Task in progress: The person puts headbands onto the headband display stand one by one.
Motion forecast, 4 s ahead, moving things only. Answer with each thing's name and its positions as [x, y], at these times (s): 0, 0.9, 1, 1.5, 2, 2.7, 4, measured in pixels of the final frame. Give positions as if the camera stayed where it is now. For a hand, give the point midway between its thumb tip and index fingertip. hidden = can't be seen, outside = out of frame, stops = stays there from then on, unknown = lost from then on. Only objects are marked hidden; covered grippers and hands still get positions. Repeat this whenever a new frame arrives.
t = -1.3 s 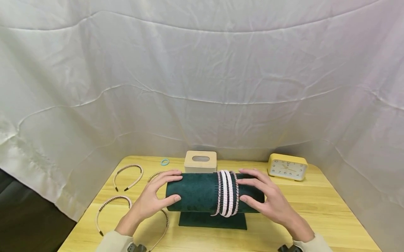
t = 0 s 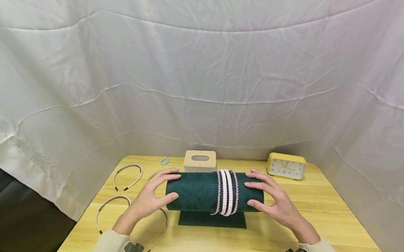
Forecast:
left hand: [179, 185] [129, 188] [125, 189] [114, 197] [110, 202] [110, 201] [106, 201]

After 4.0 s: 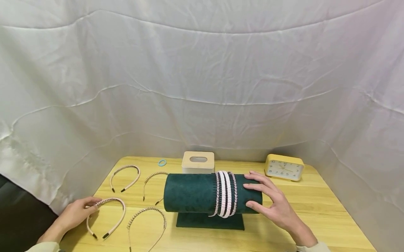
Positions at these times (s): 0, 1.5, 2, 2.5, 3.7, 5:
thick pale pink toothed headband: [109, 200] [108, 198] [107, 197] [105, 195] [102, 192] [108, 175]
left hand: [102, 203] [100, 204] [95, 202] [89, 202] [84, 207] [108, 187]

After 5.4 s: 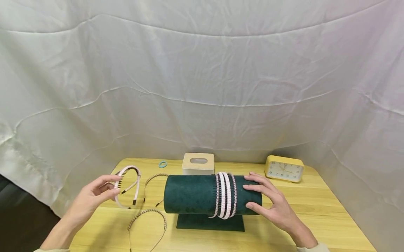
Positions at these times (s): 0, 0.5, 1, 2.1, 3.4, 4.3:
thick pale pink toothed headband: [121, 174] [138, 176] [151, 179] [163, 189] [165, 193] [167, 193]
left hand: [122, 186] [139, 187] [153, 192] [166, 200] [169, 195] [171, 195]

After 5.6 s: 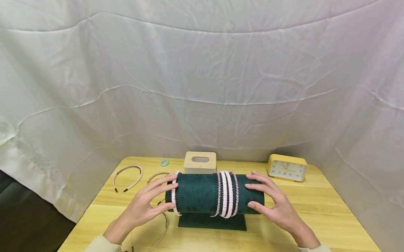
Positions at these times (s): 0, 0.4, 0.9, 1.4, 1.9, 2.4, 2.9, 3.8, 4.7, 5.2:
thick pale pink toothed headband: [174, 193] [179, 193] [180, 193] [185, 193] [197, 193] [202, 193] [205, 193] stops
left hand: [176, 195] [182, 194] [183, 192] [188, 193] [200, 194] [206, 194] [208, 194] [209, 192] [157, 186] [152, 195]

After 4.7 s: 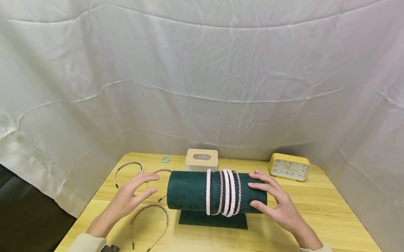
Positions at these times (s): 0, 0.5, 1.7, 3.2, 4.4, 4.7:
thin pink braided headband: [150, 205] [150, 205] [149, 205] [143, 204] [142, 204] [140, 203]
left hand: [159, 184] [153, 192] [150, 207] [139, 206] [138, 208] [136, 208]

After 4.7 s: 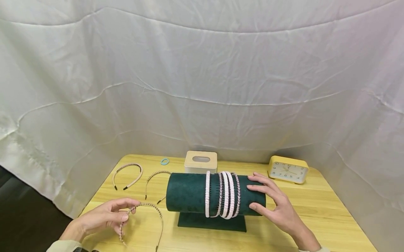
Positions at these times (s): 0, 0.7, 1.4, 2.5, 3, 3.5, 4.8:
thin pink braided headband: [139, 204] [132, 199] [144, 185] [162, 188] [165, 190] [166, 191] [172, 192]
left hand: [135, 210] [133, 201] [145, 188] [165, 182] [168, 183] [170, 182] [176, 189]

